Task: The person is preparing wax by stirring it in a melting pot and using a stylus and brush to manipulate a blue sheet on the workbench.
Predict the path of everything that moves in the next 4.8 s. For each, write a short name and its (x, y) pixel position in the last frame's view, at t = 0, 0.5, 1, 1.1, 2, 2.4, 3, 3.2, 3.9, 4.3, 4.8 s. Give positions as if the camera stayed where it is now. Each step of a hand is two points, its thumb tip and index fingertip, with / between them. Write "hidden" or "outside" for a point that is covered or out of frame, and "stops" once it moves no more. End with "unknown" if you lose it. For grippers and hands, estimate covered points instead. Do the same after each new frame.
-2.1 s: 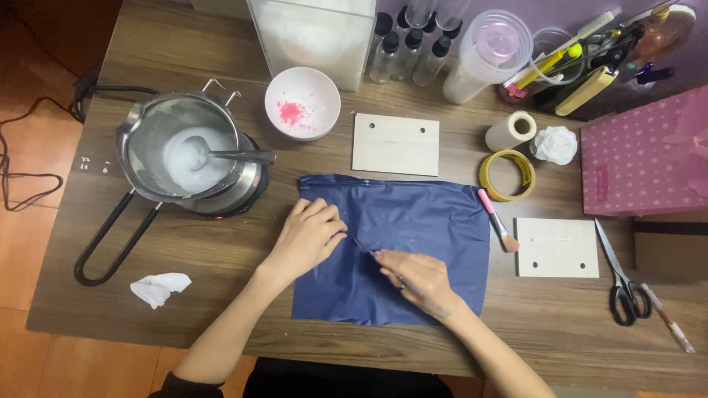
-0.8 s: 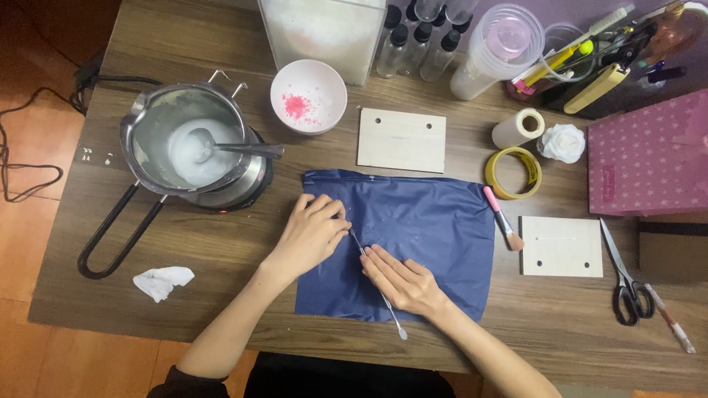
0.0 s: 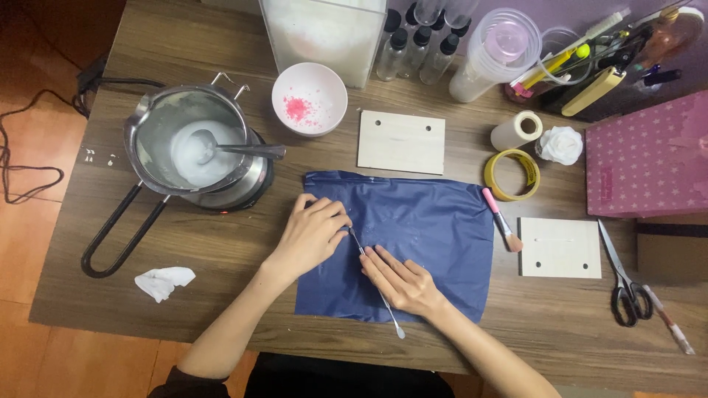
thin metal spatula stylus: (377, 282) (376, 281) (376, 281) (377, 280) (407, 296) (397, 290) (401, 293) (400, 293) (397, 286) stops
left hand: (345, 234)/(345, 228) (345, 231)/(346, 226) (345, 231)/(346, 226) (345, 231)/(345, 228) (202, 148)/(195, 157) (195, 152)/(204, 136) (364, 244)/(369, 223) stops
right hand: (367, 270)/(362, 259) (368, 268)/(363, 259) (366, 266)/(363, 259) (367, 267)/(363, 259) (394, 277)/(390, 273) (387, 274)/(383, 267) (392, 277)/(385, 266) (392, 278)/(385, 269) (392, 272)/(383, 265) stops

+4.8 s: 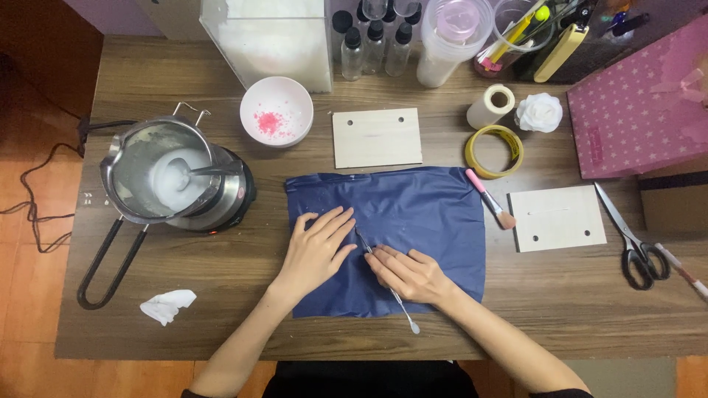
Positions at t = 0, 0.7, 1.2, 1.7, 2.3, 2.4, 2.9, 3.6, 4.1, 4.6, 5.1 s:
thin metal spatula stylus: (386, 280) (387, 281) (386, 278) (387, 279) (386, 278) (386, 277) (385, 277) (409, 285) (406, 279) (435, 193) (424, 191)
left hand: (355, 245)/(355, 225) (355, 246)/(355, 228) (355, 245)/(354, 228) (356, 245)/(353, 228) (354, 245)/(354, 229) (353, 244)/(354, 228) (347, 231)/(354, 225) (189, 214)/(197, 201) (135, 158)/(121, 135) (355, 231)/(359, 207) (378, 267)/(362, 212)
right hand: (377, 268)/(370, 258) (379, 266)/(371, 258) (377, 266)/(369, 257) (379, 267)/(369, 258) (377, 265)/(369, 256) (377, 266)/(368, 256) (376, 265)/(367, 255) (394, 276)/(381, 265) (398, 261)/(380, 260) (430, 180)/(416, 187) (433, 178)/(417, 187)

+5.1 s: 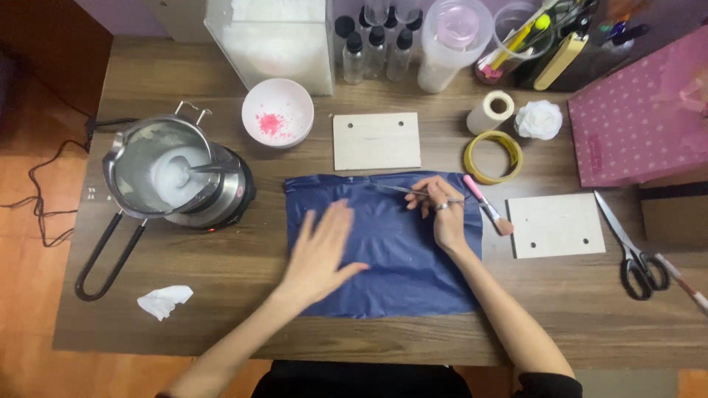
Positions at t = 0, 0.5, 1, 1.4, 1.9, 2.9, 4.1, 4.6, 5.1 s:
left hand: (372, 268)/(358, 214) (369, 284)/(363, 235) (374, 272)/(376, 238) (390, 273)/(389, 241) (381, 230)/(370, 194) (354, 179)/(360, 171) (152, 167)/(157, 151) (342, 195)/(340, 192) (355, 178)/(351, 177)
right hand: (430, 181)/(414, 189) (431, 182)/(415, 190) (428, 182)/(416, 192) (426, 182)/(418, 189) (420, 178)/(411, 184) (413, 179)/(405, 183) (418, 179)/(411, 185) stops

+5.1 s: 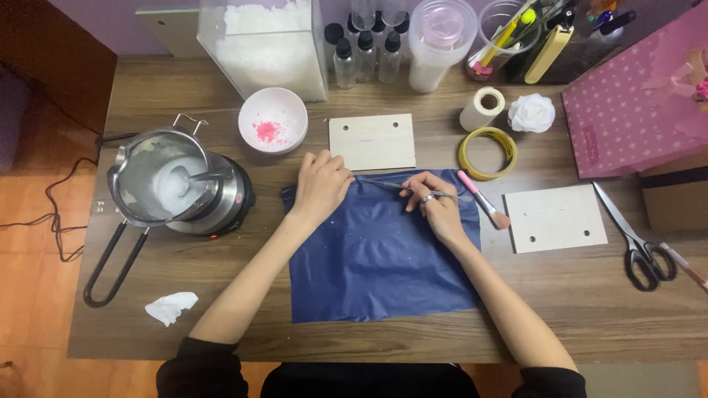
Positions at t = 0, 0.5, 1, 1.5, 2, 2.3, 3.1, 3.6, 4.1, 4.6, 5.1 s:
left hand: (351, 180)/(347, 178) (351, 174)/(344, 175) (351, 178)/(346, 179) (352, 174)/(344, 175) (353, 179)/(345, 178) (251, 202)/(246, 206) (340, 200)/(329, 201) (350, 181)/(355, 180) (357, 181)/(358, 181) (359, 182)/(356, 182) (180, 207)/(175, 213)

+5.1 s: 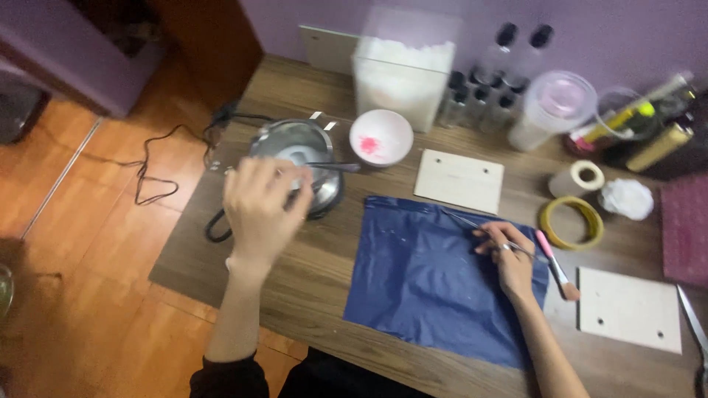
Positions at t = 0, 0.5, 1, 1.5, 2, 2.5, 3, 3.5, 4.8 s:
thin metal spatula stylus: (494, 237) (496, 235) (488, 235) (455, 254) (451, 258) (453, 259) (474, 248) (480, 245) (448, 267)
left hand: (310, 179)/(306, 182) (267, 159)/(273, 157) (393, 232)/(393, 232) (399, 240)/(400, 236) (397, 239)/(401, 236) (400, 238)/(401, 237) (330, 210)/(331, 213) (256, 150)/(260, 154) (376, 232)/(384, 227)
right hand: (492, 225)/(482, 228) (494, 224)/(485, 227) (487, 226)/(480, 228) (443, 251)/(442, 252) (438, 253)/(438, 254) (435, 254)/(435, 253) (476, 241)/(467, 244) (485, 237)/(475, 244) (443, 264)/(439, 260)

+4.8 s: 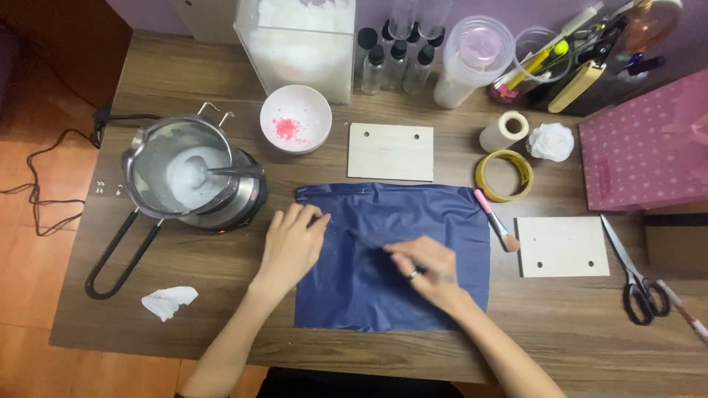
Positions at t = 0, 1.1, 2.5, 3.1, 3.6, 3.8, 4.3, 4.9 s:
thin metal spatula stylus: (398, 255) (395, 251) (413, 241) (408, 237) (414, 233) (407, 228) (400, 231) (407, 225)
left hand: (318, 228)/(326, 221) (330, 220)/(330, 222) (157, 157)/(149, 167) (266, 201)/(283, 202) (355, 208)/(359, 194) (355, 202)/(361, 194) (360, 197)/(359, 195) (360, 194)/(362, 191)
right hand: (393, 253)/(388, 250) (390, 250)/(381, 245) (405, 233)/(394, 231) (405, 234)/(396, 231) (406, 228)/(398, 221) (405, 229)/(398, 222) (399, 233)/(391, 226) (408, 226)/(400, 221)

